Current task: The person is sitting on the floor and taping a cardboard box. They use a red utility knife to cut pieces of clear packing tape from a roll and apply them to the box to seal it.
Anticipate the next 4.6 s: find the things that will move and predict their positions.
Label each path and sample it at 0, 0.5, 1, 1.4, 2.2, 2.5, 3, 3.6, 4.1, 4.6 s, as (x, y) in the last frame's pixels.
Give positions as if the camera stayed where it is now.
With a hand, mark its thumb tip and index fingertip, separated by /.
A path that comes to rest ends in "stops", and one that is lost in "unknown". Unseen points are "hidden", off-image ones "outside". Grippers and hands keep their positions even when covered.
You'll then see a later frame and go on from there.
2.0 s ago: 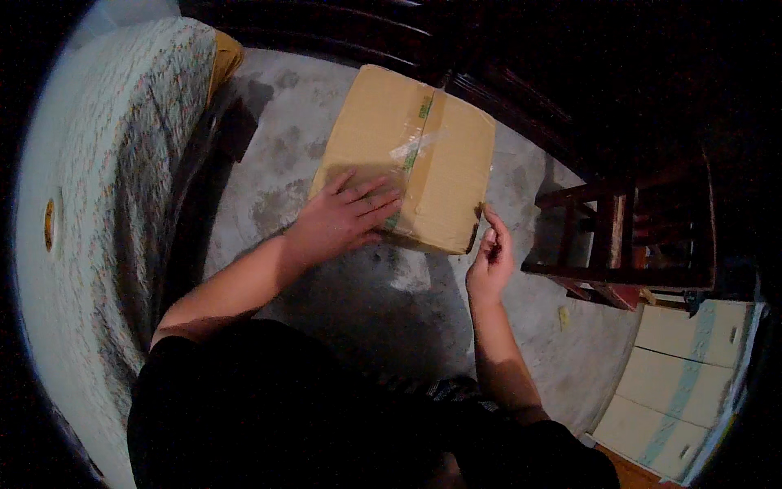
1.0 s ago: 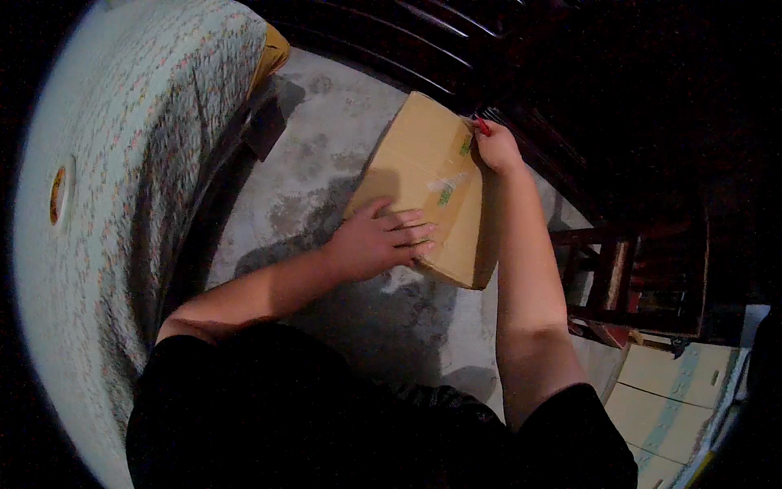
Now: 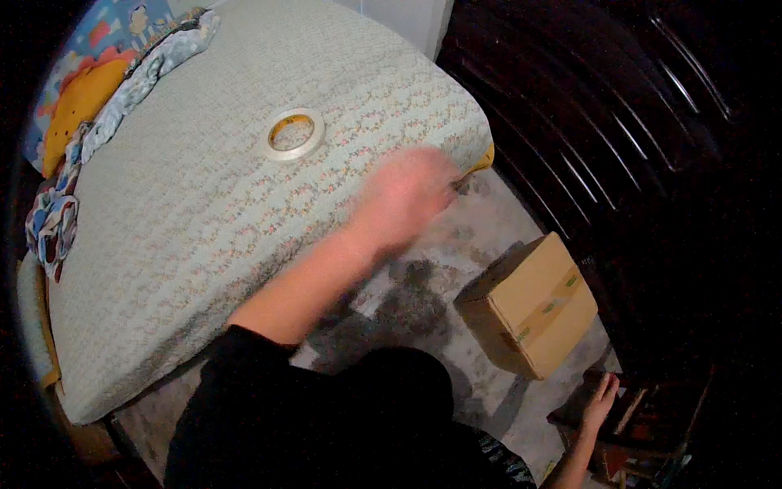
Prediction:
roll of clear tape: (293, 134) (379, 162) (520, 275) (519, 280) (518, 283) (514, 286) (488, 310) (468, 328) (472, 330) (475, 331)
red cutter: (583, 329) (585, 372) (575, 320) (569, 322) (567, 328) (570, 324) (579, 329) (512, 337) (497, 338) (497, 338)
left hand: (445, 197)/(448, 171) (381, 210)/(370, 186) (502, 328)/(505, 303) (500, 330)/(509, 307) (498, 330)/(507, 309) (498, 334)/(505, 311) (493, 330)/(510, 309) (481, 329)/(501, 310) (482, 338)/(501, 321) (487, 341)/(504, 320)
right hand: (603, 377)/(609, 375) (573, 366)/(581, 360) (545, 309)/(553, 292) (543, 307)/(563, 284) (542, 311)/(556, 299) (550, 310)/(558, 307) (557, 310)/(563, 310) (514, 350)/(513, 339) (496, 347)/(495, 338) (497, 349)/(495, 340)

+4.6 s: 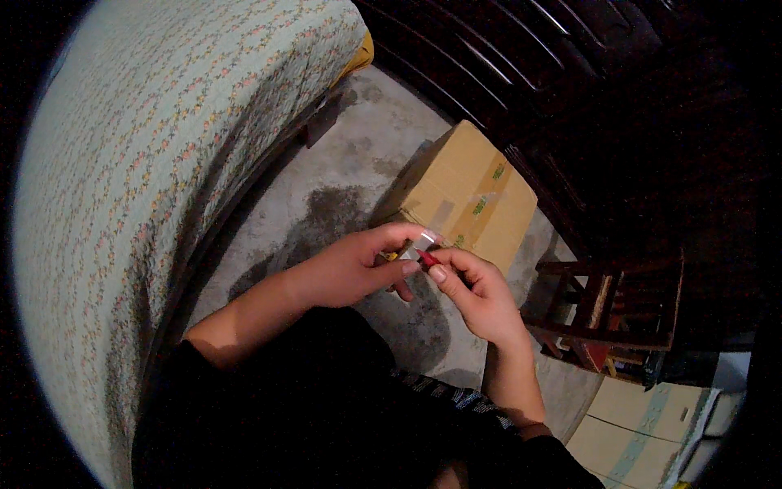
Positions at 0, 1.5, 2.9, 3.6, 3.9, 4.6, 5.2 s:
roll of clear tape: (397, 259) (96, 149) stops
red cutter: (429, 259) (520, 260) (471, 257) (469, 256) (470, 254) (482, 240) (493, 223)
left hand: (416, 267)/(432, 235) (375, 231)/(391, 151) (435, 246)/(456, 218) (434, 248)/(459, 217) (435, 246)/(458, 218) stops
right hand: (432, 274)/(427, 262) (489, 258)/(537, 232) (453, 260)/(460, 253) (456, 255)/(467, 244) (458, 252)/(467, 244) (469, 240)/(476, 235) (468, 224)/(497, 223)

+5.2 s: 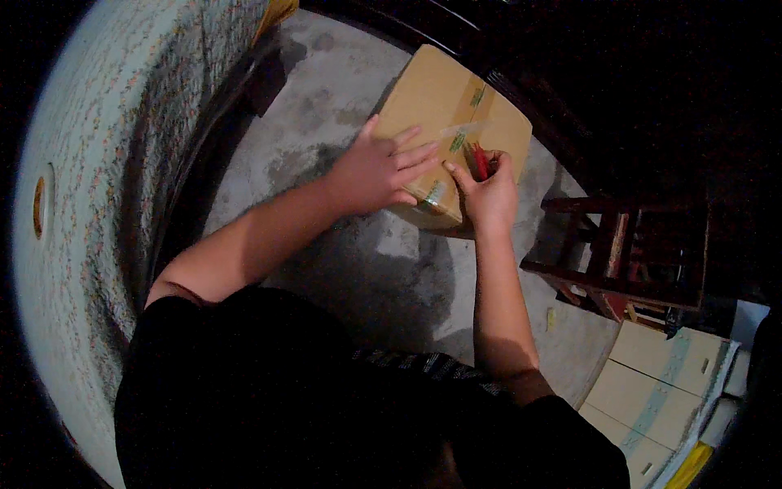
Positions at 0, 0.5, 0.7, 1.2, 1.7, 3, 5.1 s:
roll of clear tape: (43, 204) (43, 204) (43, 204) (43, 204) (47, 201) (338, 140) (323, 233)
red cutter: (480, 161) (485, 167) (489, 172) (481, 174) (480, 174) (462, 162) (398, 211)
left hand: (407, 196)/(432, 167) (435, 212)/(454, 183) (433, 215)/(457, 184) (416, 207)/(443, 173) (48, 211)/(28, 213) (338, 213)/(333, 172) (340, 221)/(373, 179)
right hand: (450, 166)/(486, 161) (468, 162)/(489, 163) (478, 167)/(490, 168) (468, 176)/(480, 162) (469, 177)/(481, 164) (398, 164)/(409, 149) (379, 229)/(380, 201)

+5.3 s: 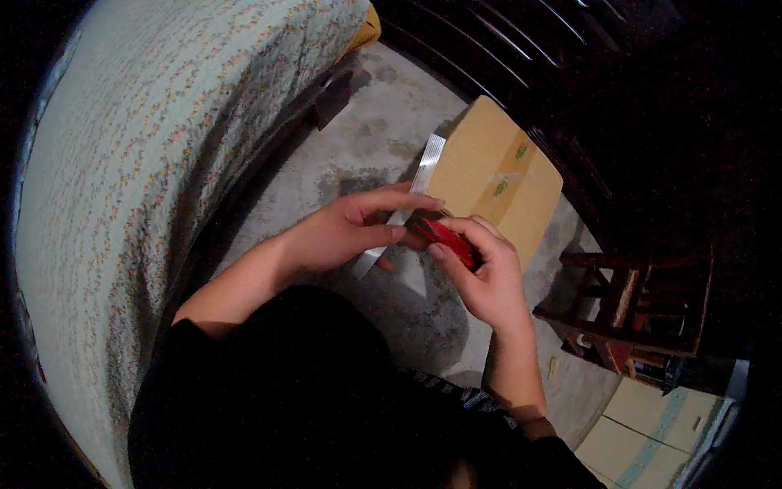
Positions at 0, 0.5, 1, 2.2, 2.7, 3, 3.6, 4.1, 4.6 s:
cardboard box: (491, 183) (491, 183) (491, 183) (491, 183) (491, 183) (491, 183) (481, 191) (465, 221) (455, 269)
roll of clear tape: (381, 242) (381, 248) (382, 249) hidden (405, 220) (388, 212) (87, 101) (104, 115) (104, 115)
red cutter: (447, 241) (440, 242) (436, 241) (130, 144) stops
strip of clear tape: hidden hidden (431, 173) (441, 177) (429, 157) (448, 151) hidden hidden hidden
left hand: (407, 236)/(436, 205) (406, 245)/(440, 212) (407, 247)/(441, 211) (404, 247)/(422, 207) (402, 244)/(434, 196) (388, 227)/(408, 164) unknown
right hand: (435, 251)/(442, 228) (425, 250)/(428, 227) (420, 252)/(426, 228) (129, 104)/(139, 47) (441, 173)/(434, 170) (475, 158)/(473, 150) (535, 181)/(575, 170) (547, 245)/(561, 255) (521, 238)/(556, 223)

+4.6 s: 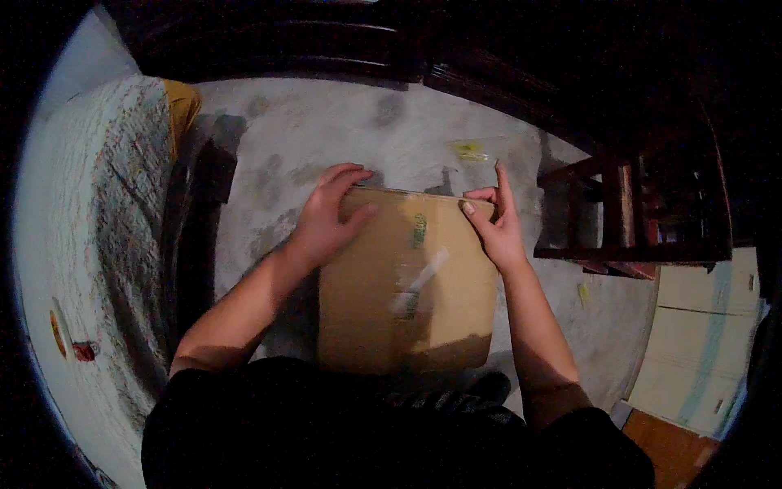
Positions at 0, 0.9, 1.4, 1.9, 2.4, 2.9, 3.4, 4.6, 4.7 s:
left hand: (373, 210)/(365, 174) (423, 232)/(390, 188) (427, 237)/(392, 190) (428, 238)/(393, 188) (429, 236)/(393, 185) (425, 230)/(401, 183) (423, 242)/(418, 222) (416, 201)/(414, 190) (419, 192)/(412, 189)
right hand: (466, 206)/(502, 165) (476, 188)/(487, 166) (430, 196)/(436, 186) (427, 196)/(431, 182) (427, 201)/(430, 182) (420, 187)/(428, 188) (418, 191)/(423, 188) (429, 256)/(421, 220) (443, 275)/(433, 238)

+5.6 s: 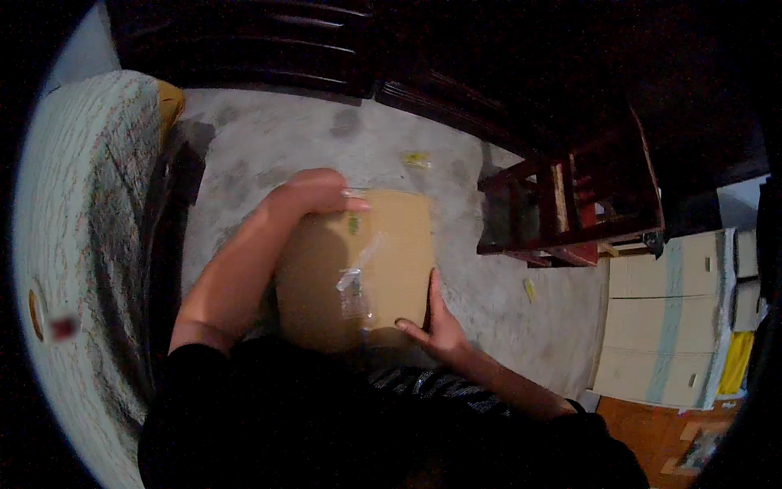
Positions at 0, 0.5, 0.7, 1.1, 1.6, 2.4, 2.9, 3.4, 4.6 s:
cardboard box: (357, 269) (340, 247) (332, 245) (345, 252) (368, 269) stops
roll of clear tape: (39, 313) (39, 313) (39, 313) (39, 313) (39, 313) (39, 313) (39, 313) (39, 313) (56, 368)
left hand: (362, 208)/(335, 201) (292, 178)/(268, 191) (284, 178)/(265, 194) (293, 179)/(274, 190) (237, 206)/(225, 181) (324, 246)/(313, 242) (241, 329)/(229, 299) unknown
right hand: (404, 320)/(438, 269) (414, 213)/(416, 201) (390, 193)/(390, 181) (464, 330)/(462, 303) (468, 372)/(469, 336) (472, 342)/(470, 318) (473, 368)/(470, 337) (466, 371)/(448, 346) (477, 386)/(468, 360)

